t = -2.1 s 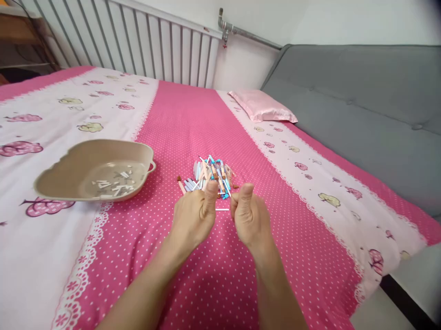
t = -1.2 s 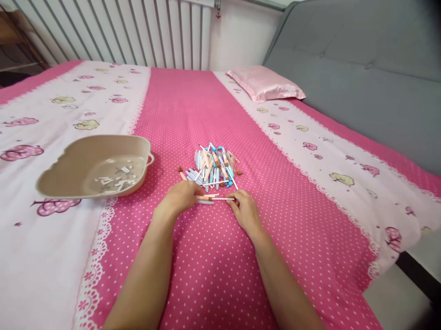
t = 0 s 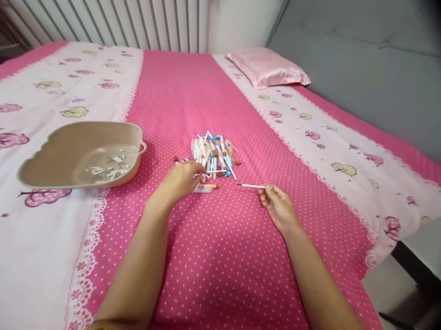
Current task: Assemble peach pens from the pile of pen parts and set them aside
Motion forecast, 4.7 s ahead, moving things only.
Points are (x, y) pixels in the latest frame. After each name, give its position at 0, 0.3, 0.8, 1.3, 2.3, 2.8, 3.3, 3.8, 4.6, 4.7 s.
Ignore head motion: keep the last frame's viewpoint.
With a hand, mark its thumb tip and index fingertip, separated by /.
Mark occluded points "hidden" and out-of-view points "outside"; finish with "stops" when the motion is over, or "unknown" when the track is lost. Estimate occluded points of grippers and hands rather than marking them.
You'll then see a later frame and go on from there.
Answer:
white pen refill: (253, 186) (253, 186) (253, 186) (254, 186) (254, 186) (265, 182) (257, 185) (254, 187) stops
pale peach lower pen barrel: (179, 167) (179, 167) (179, 167) (179, 167) (180, 173) (214, 174) (226, 183) (228, 185) stops
lavender-gray pen barrel: (202, 191) (202, 191) (206, 189) (232, 181) (216, 187) stops
left hand: (201, 176)/(206, 177) (192, 200)/(194, 193) (199, 190)/(198, 192) (230, 186)/(231, 186) (179, 172)/(184, 174) (218, 172)/(214, 175) (230, 182)/(224, 185) (228, 185)/(224, 190) (227, 185)/(223, 191) (226, 187)/(223, 193)

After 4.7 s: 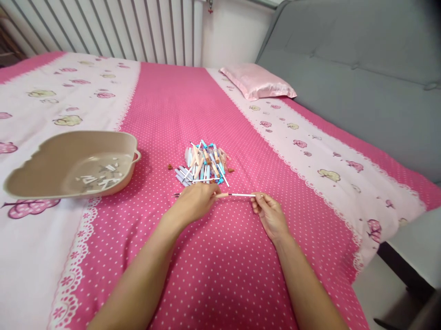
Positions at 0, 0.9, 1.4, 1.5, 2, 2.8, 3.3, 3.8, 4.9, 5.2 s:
pale peach lower pen barrel: (221, 195) (246, 205) (223, 191) (217, 188) (214, 192) (234, 192) (238, 194) (244, 203) stops
peach upper pen barrel with brown topper: (208, 194) (208, 194) hidden hidden hidden (242, 198) (260, 194) (261, 195) (254, 196) (253, 196)
left hand: (219, 195)/(216, 201) (241, 211)/(241, 212) (225, 200)/(219, 196) (213, 198)/(212, 191) (205, 195)/(205, 196) (247, 203)/(246, 200) (243, 204)/(239, 203) (241, 204)/(240, 212) stops
right hand: (257, 195)/(253, 196) (251, 199)/(242, 190) (256, 196)/(244, 193) (253, 197)/(242, 195) (253, 197)/(242, 198) (238, 211)/(243, 189) (258, 195)/(266, 181) (258, 195)/(264, 183) (251, 200)/(257, 183) (250, 201)/(256, 183)

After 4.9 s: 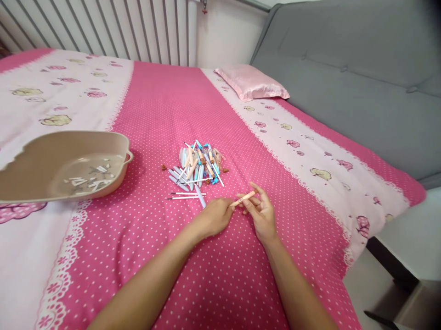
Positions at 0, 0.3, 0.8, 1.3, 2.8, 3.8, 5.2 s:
pale peach lower pen barrel: (236, 204) (235, 203) (237, 204) (240, 207) (243, 210) stops
left hand: (235, 205)/(236, 213) (235, 205)/(235, 214) (237, 207)/(235, 218) (246, 208)/(245, 220) (247, 214)/(248, 224) (247, 212)/(248, 223) (245, 216)/(237, 227)
right hand: (245, 200)/(251, 183) (244, 201)/(251, 183) (244, 201)/(248, 191) (245, 204)/(239, 198) (245, 206)/(244, 194) (248, 207)/(246, 189) (244, 209)/(244, 197)

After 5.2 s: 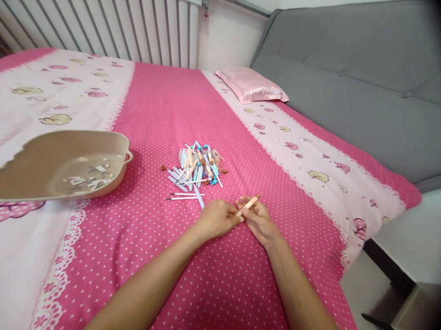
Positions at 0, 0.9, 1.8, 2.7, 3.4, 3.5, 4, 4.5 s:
pale peach lower pen barrel: (240, 213) (202, 183) (205, 179) hidden (228, 192) (228, 193) (230, 192) (228, 200)
peach upper pen barrel with brown topper: (252, 203) (212, 176) (216, 169) hidden (243, 193) (243, 193) (244, 191) (229, 171)
left hand: (243, 217)/(236, 228) (205, 186)/(203, 181) (217, 178)/(216, 183) unknown
right hand: (242, 210)/(243, 198) (245, 204)/(243, 194) (244, 204)/(242, 194) (258, 196)/(257, 191) (257, 197)/(257, 194) (257, 198)/(256, 194) (255, 197)/(256, 186) (234, 209)/(234, 202)

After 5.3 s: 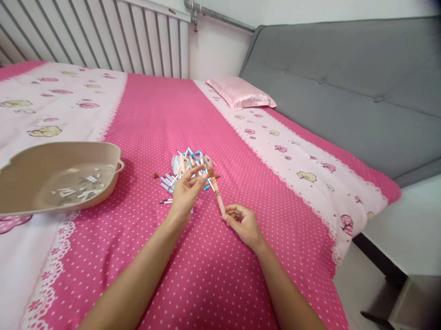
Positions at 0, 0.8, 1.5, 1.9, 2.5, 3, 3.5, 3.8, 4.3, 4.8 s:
pale peach lower pen barrel: (222, 206) (220, 209) (219, 209) (220, 207) (231, 198) (236, 193) (236, 192) (236, 185) (231, 161) (232, 161)
peach upper pen barrel with brown topper: (214, 183) (210, 188) (210, 189) (210, 186) (228, 175) (237, 170) (238, 171) (237, 166) (228, 148) (227, 150)
left hand: (210, 174)/(206, 166) (208, 176)/(205, 171) (209, 175)/(205, 172) (212, 179)/(204, 167) (223, 188)/(211, 177) (224, 206)/(228, 201) (225, 213)/(226, 200) (226, 221)/(228, 205) (221, 229)/(227, 211) (217, 240)/(229, 219)
right hand: (223, 216)/(222, 213) (223, 217)/(220, 213) (222, 217)/(221, 214) (223, 215)/(222, 213) (232, 206)/(231, 203) (235, 200)/(235, 199) (235, 199)/(235, 199) (236, 190)/(235, 192) (234, 169)/(233, 168) (236, 166)/(235, 166)

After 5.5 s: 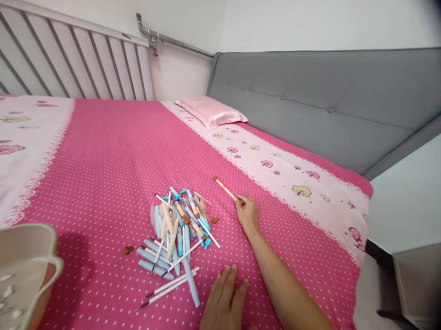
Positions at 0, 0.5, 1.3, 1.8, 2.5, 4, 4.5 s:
left hand: (247, 328)/(247, 282) (245, 329)/(248, 283) outside/(249, 284) outside/(249, 287) (232, 296)/(243, 290) (153, 263)/(149, 254) (156, 262)/(156, 253)
right hand: (236, 198)/(234, 196) (238, 197)/(238, 196) (237, 198)/(238, 198) (241, 203)/(242, 196) (196, 207)/(197, 198) (195, 226)/(186, 219) (175, 246)/(171, 248)

